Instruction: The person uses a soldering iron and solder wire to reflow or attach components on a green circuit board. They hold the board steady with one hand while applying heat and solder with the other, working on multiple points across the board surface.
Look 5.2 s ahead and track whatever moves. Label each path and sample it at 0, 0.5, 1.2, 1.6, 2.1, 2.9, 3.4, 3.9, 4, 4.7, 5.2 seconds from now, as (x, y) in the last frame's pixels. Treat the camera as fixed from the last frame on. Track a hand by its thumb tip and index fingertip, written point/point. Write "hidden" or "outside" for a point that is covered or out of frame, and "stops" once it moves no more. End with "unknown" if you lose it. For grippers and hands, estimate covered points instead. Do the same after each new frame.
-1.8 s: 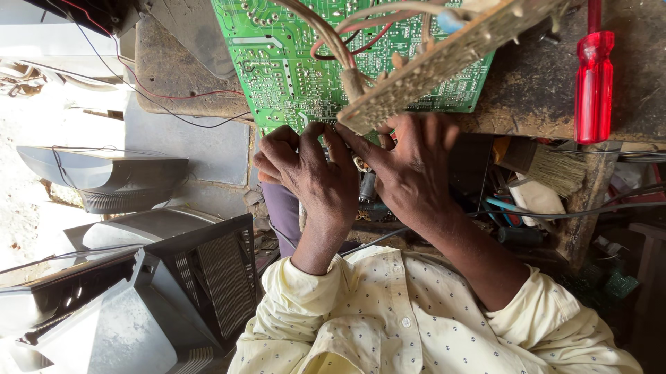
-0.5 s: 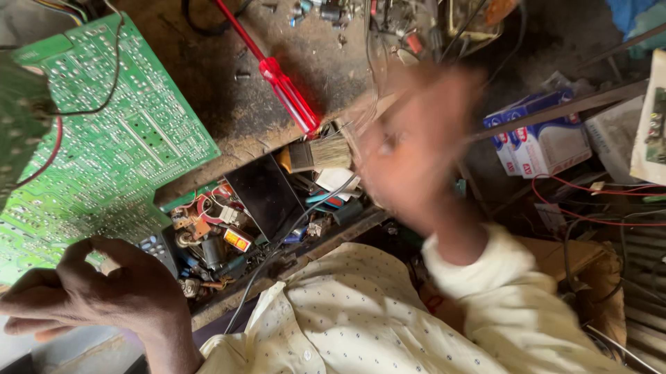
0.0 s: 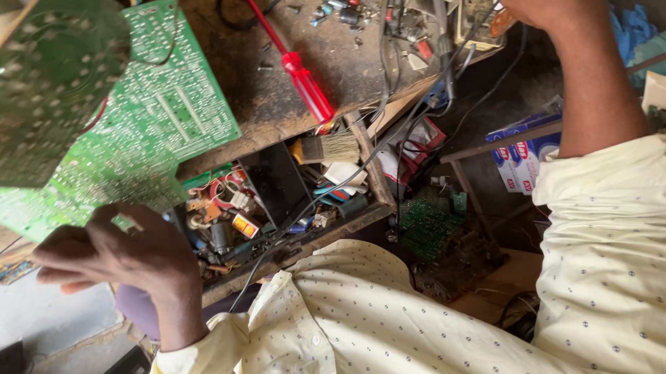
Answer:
small round yellow flux tin: hidden hidden hidden hidden hidden hidden hidden hidden (278, 105) (226, 219) (228, 224)
tiny electronic component: hidden hidden hidden hidden (262, 223) (257, 222) (228, 234) (222, 221) (218, 219) (229, 210) hidden
left hand: (119, 220)/(119, 216) (104, 248)/(100, 239) (158, 256)/(152, 259) (239, 234)/(240, 231) (263, 223)/(265, 225) (253, 227)/(253, 226) (227, 237)/(225, 240) (222, 225)/(221, 227) (221, 221)/(219, 223) (236, 218)/(220, 211) (235, 220)/(218, 213)

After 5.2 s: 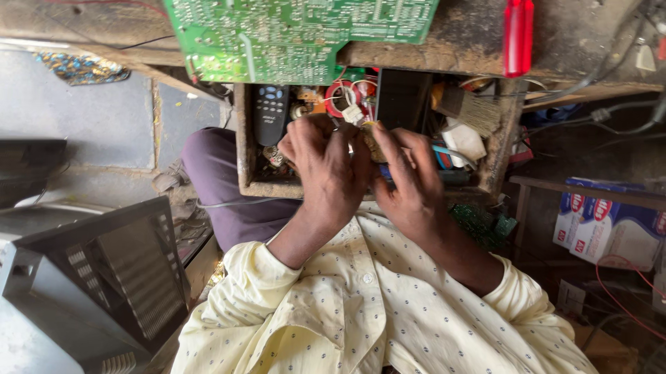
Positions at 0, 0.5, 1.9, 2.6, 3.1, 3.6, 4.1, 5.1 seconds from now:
soldering iron: outside outside (624, 96) (638, 58) (642, 24) (649, 4) outside outside
small round yellow flux tin: (373, 143) (547, 50) (574, 8) stops
left hand: (361, 141)/(354, 126) (321, 140)/(317, 129) (269, 138)/(265, 132) (272, 139)/(269, 135) (271, 141)/(269, 134) stops
right hand: (385, 170)/(379, 125) (512, 68)/(581, 26) (634, 122)/(656, 107) (641, 86)/(664, 71) (647, 52)/(664, 41) (655, 37)/outside outside outside

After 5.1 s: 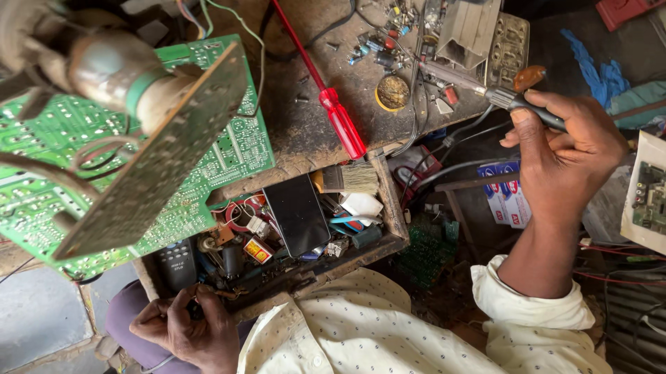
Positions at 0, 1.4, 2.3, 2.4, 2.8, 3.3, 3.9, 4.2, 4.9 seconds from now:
soldering iron: (499, 97) (488, 119) (486, 94) (486, 95) (488, 94) (498, 97) (533, 110) (506, 149) (461, 137)
right hand: (517, 106)/(529, 96) (499, 126)/(508, 117) (499, 106)/(508, 84) (496, 108)/(507, 88) (500, 103)/(504, 80) (515, 97)/(519, 81) (567, 106)/(560, 98) (540, 147)/(527, 141) (478, 144)/(480, 132)

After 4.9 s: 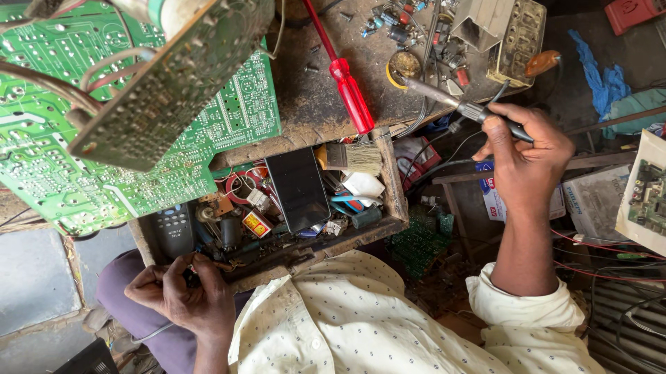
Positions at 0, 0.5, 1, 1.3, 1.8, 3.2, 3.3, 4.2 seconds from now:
soldering iron: (471, 111) (474, 112) (452, 125) (442, 131) (428, 139) (350, 181) (337, 185) (275, 187)
tiny electronic component: hidden hidden hidden hidden hidden (134, 184) (135, 181) (148, 173)
left hand: (194, 261)/(190, 257) (195, 262)/(192, 257) (192, 256)/(176, 257) (143, 224)/(121, 227) (165, 189)/(140, 185) (145, 185)/(116, 189) (146, 185)/(119, 186) (157, 180)/(136, 179)
right hand: (489, 118)/(491, 107) (493, 117)/(495, 107) (508, 156)/(503, 149) (483, 177)/(476, 173) (469, 186)/(457, 186) (379, 193)/(380, 180) (365, 195)/(365, 180) (294, 203)/(299, 186)

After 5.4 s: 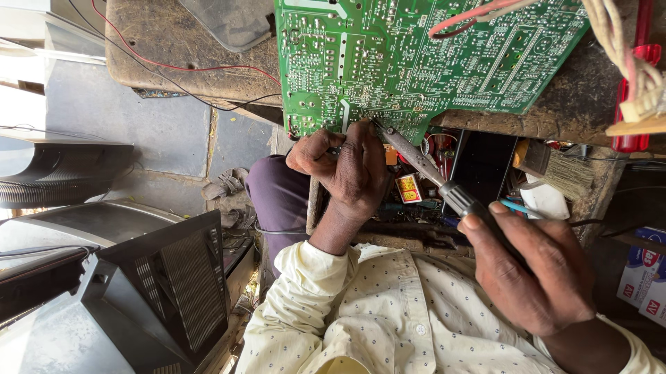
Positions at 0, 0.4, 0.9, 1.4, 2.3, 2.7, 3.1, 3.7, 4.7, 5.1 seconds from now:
soldering iron: (454, 195) (449, 197) (446, 200) (443, 201) (497, 221) (517, 212) (538, 210) (547, 208) outside outside
large green circuit board: (408, 57) (408, 57) (408, 57) (408, 57) (408, 57) (408, 57) (408, 57) (408, 57) (431, 50) (429, 51)
left hand: (369, 129)/(363, 124) (367, 128)/(361, 123) (366, 128)/(359, 122) (369, 129)/(361, 122) (367, 128)/(362, 123) (368, 125)/(363, 120) (361, 145)/(353, 140) (359, 156)/(344, 146) (366, 149)/(387, 151) (365, 150)/(386, 150)
right hand: (473, 224)/(473, 216) (468, 230)/(467, 219) (465, 229)/(461, 222) (464, 229)/(460, 219) (510, 259)/(537, 245) (529, 246)/(551, 233) (544, 255)/(566, 232) (565, 255)/(588, 244) (665, 269)/outside outside

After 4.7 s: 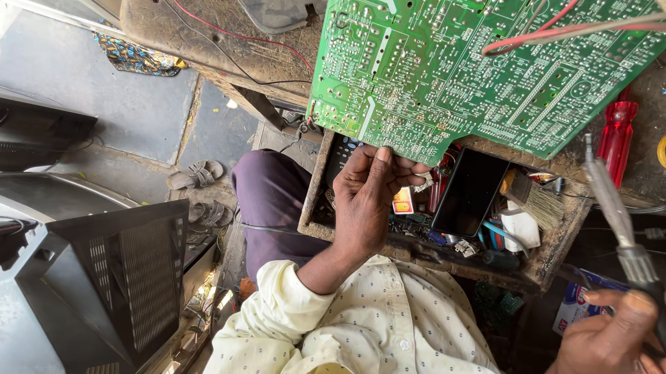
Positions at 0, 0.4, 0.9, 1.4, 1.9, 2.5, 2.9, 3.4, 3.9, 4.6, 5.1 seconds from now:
soldering iron: (630, 249) (657, 208) (653, 213) (655, 233) (655, 246) (653, 255) (660, 259) (661, 265) (664, 277) (655, 280) (646, 279)
left hand: (381, 151)/(400, 156) (380, 151)/(400, 155) (381, 148)/(398, 154) (379, 141)/(383, 143) (384, 132)/(387, 127) (386, 129)/(390, 124) (386, 132)/(386, 130) (398, 143)/(392, 125) (404, 150)/(403, 127) (411, 140)/(405, 128) (405, 134)/(406, 116)
right hand: (625, 301)/(630, 299) (665, 326)/(637, 303) (654, 320)/(664, 295) (661, 316)/(640, 295) (654, 321)/(618, 314) (652, 316)/(620, 311) (662, 321)/(626, 316) outside/(626, 320) outside/(645, 323) (665, 331)/outside (654, 327)/outside

